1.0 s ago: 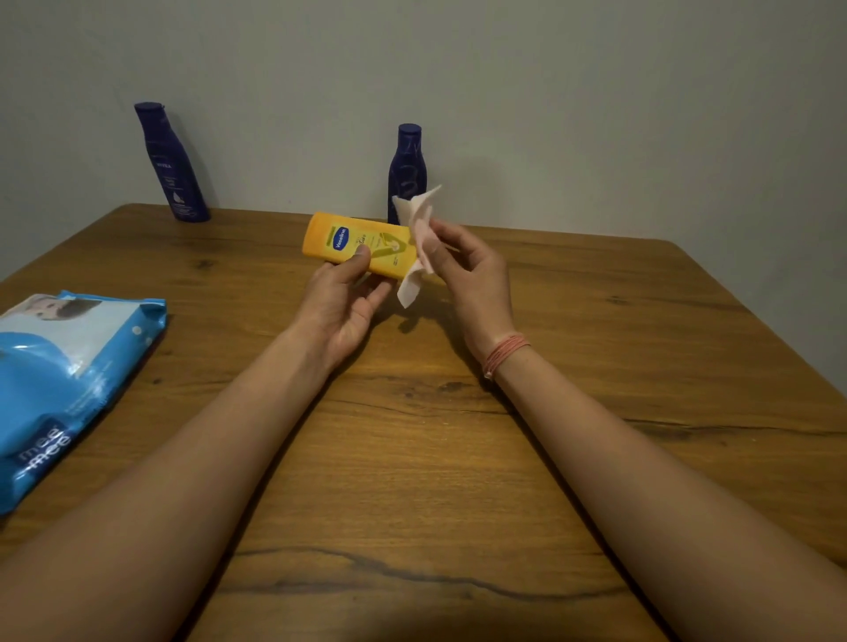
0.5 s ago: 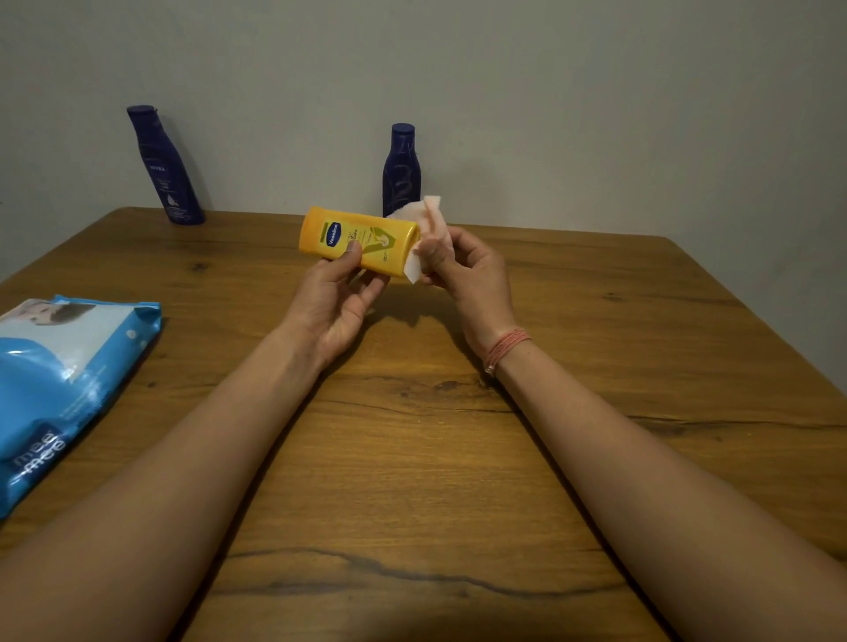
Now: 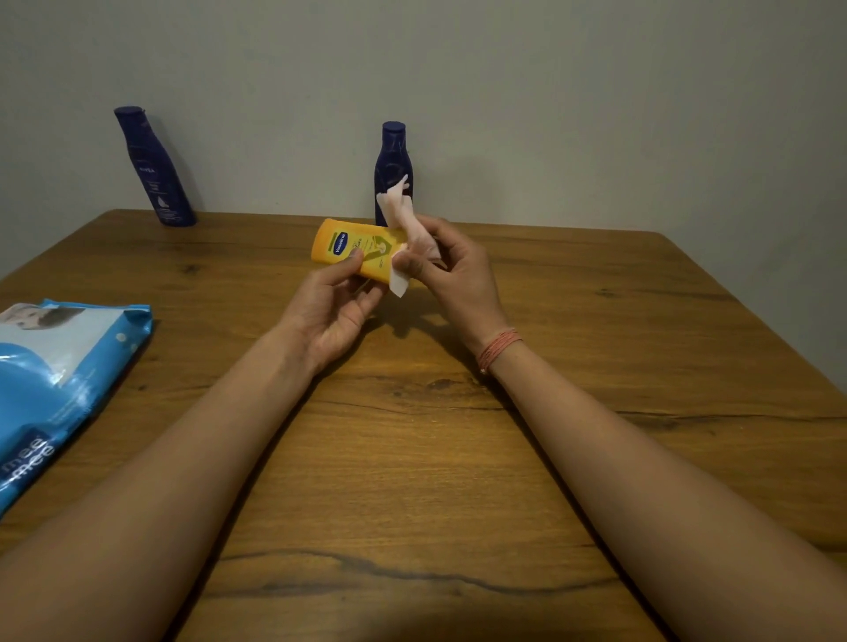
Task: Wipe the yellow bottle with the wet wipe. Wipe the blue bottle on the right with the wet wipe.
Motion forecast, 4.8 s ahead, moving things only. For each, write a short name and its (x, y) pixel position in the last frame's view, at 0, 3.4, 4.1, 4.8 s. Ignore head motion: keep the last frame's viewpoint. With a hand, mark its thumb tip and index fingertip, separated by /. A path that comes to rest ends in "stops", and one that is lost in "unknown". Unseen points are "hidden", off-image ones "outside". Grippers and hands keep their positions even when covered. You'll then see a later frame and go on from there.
yellow lotion bottle: (361, 250) (639, 197) stops
white wet wipe: (408, 232) (468, 270) (455, 243) (368, 246)
dark blue lotion bottle: (393, 173) (393, 173) (398, 187) (360, 336)
left hand: (367, 256)/(375, 254) (507, 167)/(518, 159) (397, 145)/(380, 124) (351, 268)/(376, 264)
right hand: (396, 252)/(400, 223) (467, 258)/(467, 233) (467, 254)/(459, 219) (389, 256)/(370, 240)

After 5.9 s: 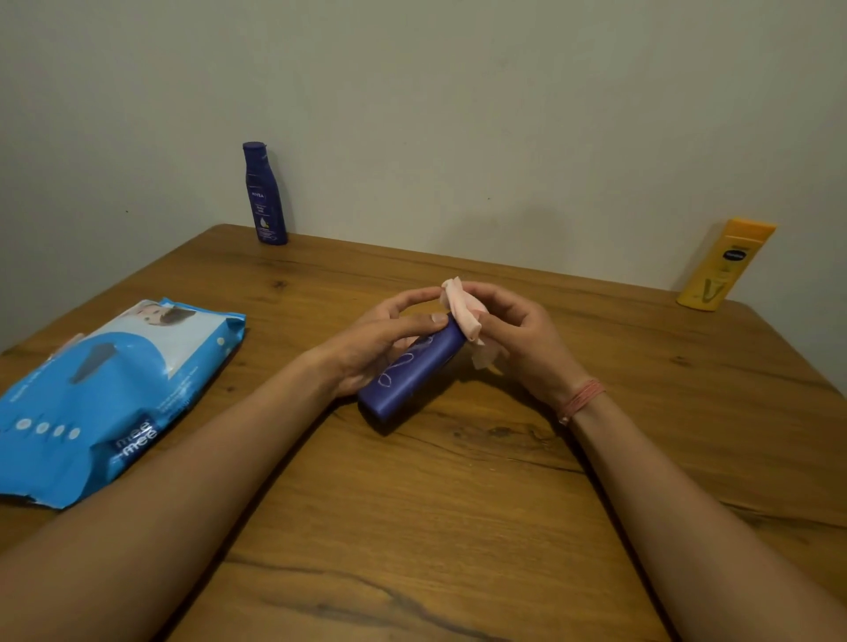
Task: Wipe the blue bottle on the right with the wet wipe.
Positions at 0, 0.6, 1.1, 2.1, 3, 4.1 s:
white wet wipe: (466, 315) (482, 303) (504, 302) (425, 313) (488, 296) (467, 298)
dark blue lotion bottle: (414, 367) (422, 314) (446, 319) (452, 307) (443, 301) (452, 305)
left hand: (444, 321)/(450, 292) (408, 290)/(428, 285) (435, 311)/(450, 288) (413, 269)/(445, 297) (395, 273)/(426, 282) (421, 285)/(451, 288)
right hand: (467, 314)/(455, 289) (485, 304)/(475, 283) (512, 280)/(487, 288) (437, 313)/(432, 300) (488, 294)/(487, 286) (463, 303)/(460, 289)

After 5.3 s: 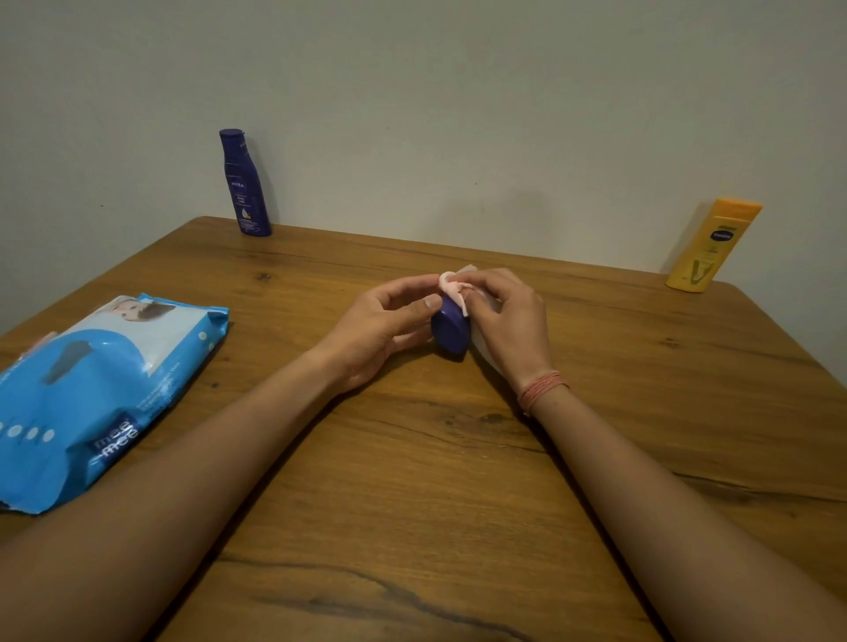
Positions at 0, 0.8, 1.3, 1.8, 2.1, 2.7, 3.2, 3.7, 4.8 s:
white wet wipe: (457, 291) (479, 309) (457, 301) (454, 303) (452, 305) (481, 307) (502, 305) (488, 299) (461, 310)
dark blue lotion bottle: (450, 324) (448, 316) (431, 314) (433, 320) (435, 321) (447, 311) (454, 314) (451, 310) (441, 306)
left hand: (439, 304)/(447, 280) (450, 334)/(439, 296) (443, 317)/(438, 277) (436, 307)/(440, 290) (430, 303)/(442, 281) (441, 342)/(435, 281) (437, 336)/(429, 291) (432, 311)/(432, 295) (418, 301)/(417, 297)
right hand: (464, 289)/(455, 275) (492, 294)/(483, 288) (462, 296)/(456, 286) (471, 292)/(465, 283) (458, 302)/(452, 293) (485, 299)/(478, 290) (508, 292)/(498, 286) (496, 287)/(487, 280) (463, 306)/(453, 297)

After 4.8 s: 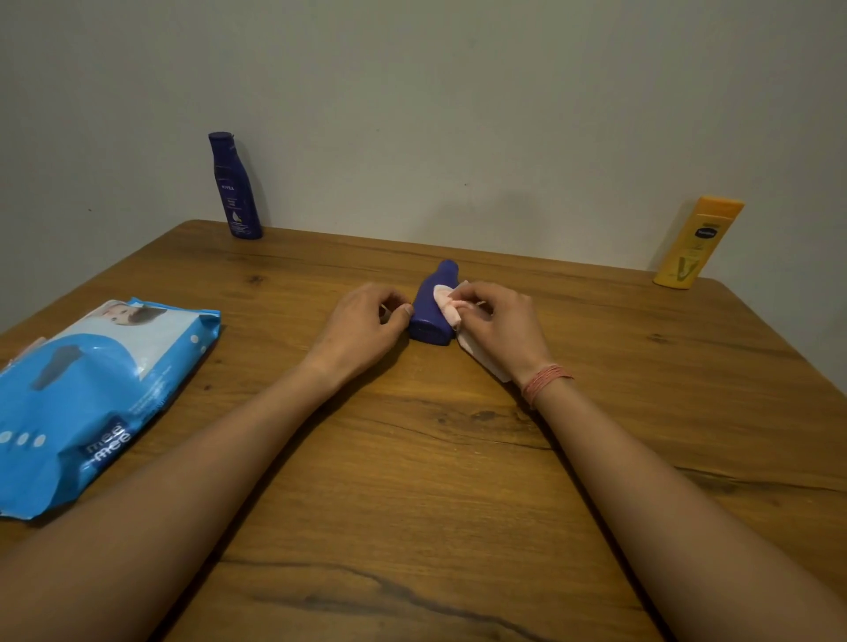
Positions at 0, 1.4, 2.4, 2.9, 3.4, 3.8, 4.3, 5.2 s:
white wet wipe: (453, 310) (474, 310) (494, 263) (383, 308) (422, 292) (436, 295) (435, 292) (468, 259)
dark blue lotion bottle: (433, 306) (419, 283) (445, 279) (391, 256) (369, 263) (366, 270) (366, 269) (428, 323)
left hand: (409, 302)/(408, 297) (401, 278)/(403, 293) (429, 293)/(437, 280) (370, 259)/(412, 270) (368, 254)/(380, 257) (372, 268)/(376, 260) (365, 272)/(372, 255) (423, 283)/(452, 310)
right hand: (455, 305)/(444, 297) (476, 293)/(475, 276) (492, 261)/(497, 250) (389, 339)/(379, 316) (415, 297)/(419, 276) (430, 287)/(434, 260) (438, 284)/(439, 263) (472, 269)/(467, 260)

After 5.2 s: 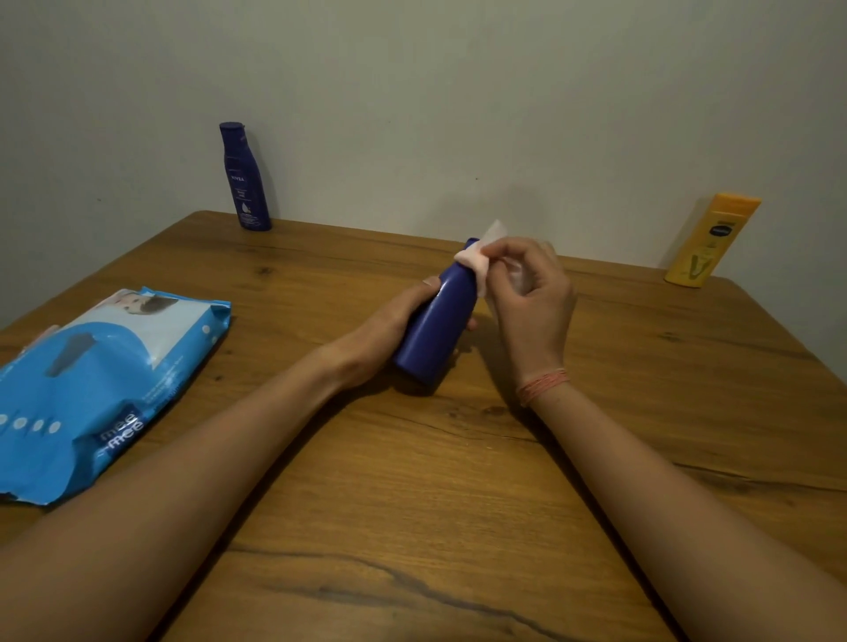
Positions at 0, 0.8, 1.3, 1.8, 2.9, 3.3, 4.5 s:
white wet wipe: (482, 253) (503, 257) (478, 252) (479, 269) (408, 292) (447, 300) (484, 270)
dark blue lotion bottle: (439, 318) (449, 301) (435, 286) (436, 294) (409, 295) (370, 277) (428, 330)
left hand: (436, 277)/(464, 304) (463, 299)/(464, 251) (458, 318)/(433, 258) (457, 304)/(439, 266) (399, 254)/(438, 271) (339, 254)/(362, 253) (447, 283)/(457, 311)
right hand: (485, 264)/(481, 255) (503, 254)/(504, 241) (489, 267)/(486, 253) (478, 265)/(481, 253) (419, 304)/(424, 295) (445, 291)/(445, 278) (484, 260)/(483, 253)

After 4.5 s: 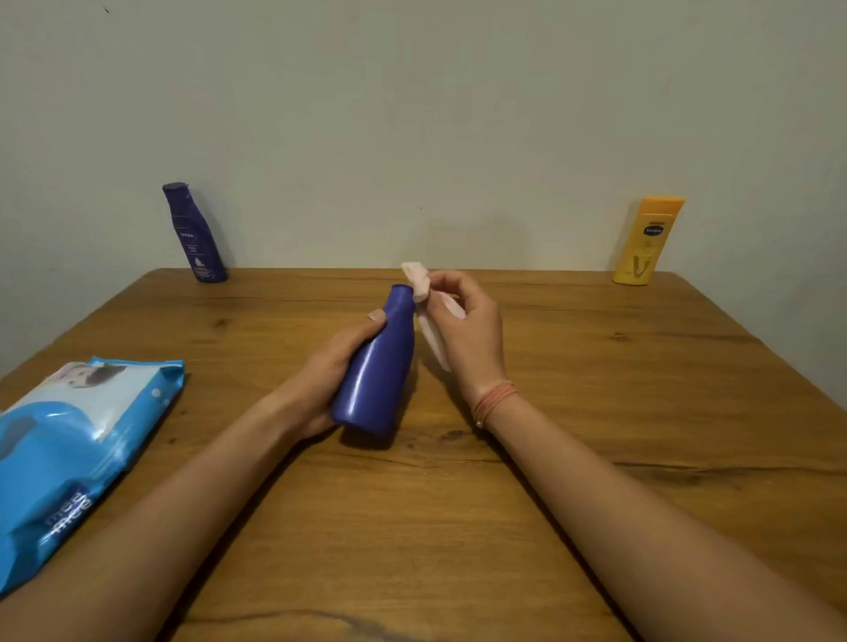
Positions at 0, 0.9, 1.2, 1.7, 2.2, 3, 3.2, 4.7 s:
white wet wipe: (426, 299) (414, 297) (397, 299) (412, 331) (399, 305) (387, 310) (423, 302) (400, 322)
dark blue lotion bottle: (379, 364) (367, 363) (370, 370) (374, 359) (369, 347) (336, 299) (339, 292) (411, 234)
left hand: (388, 317)/(407, 341) (372, 316)/(399, 316) (381, 320)/(402, 320) (376, 310)/(385, 296) (372, 308)/(377, 287) (316, 291)/(309, 279) (308, 290)/(307, 289) (400, 225)/(392, 195)
right hand: (424, 290)/(423, 282) (412, 296)/(407, 285) (404, 298)/(390, 294) (407, 298)/(404, 330) (409, 308)/(403, 296) (398, 317)/(390, 304) (417, 295)/(419, 287) (395, 312)/(394, 306)

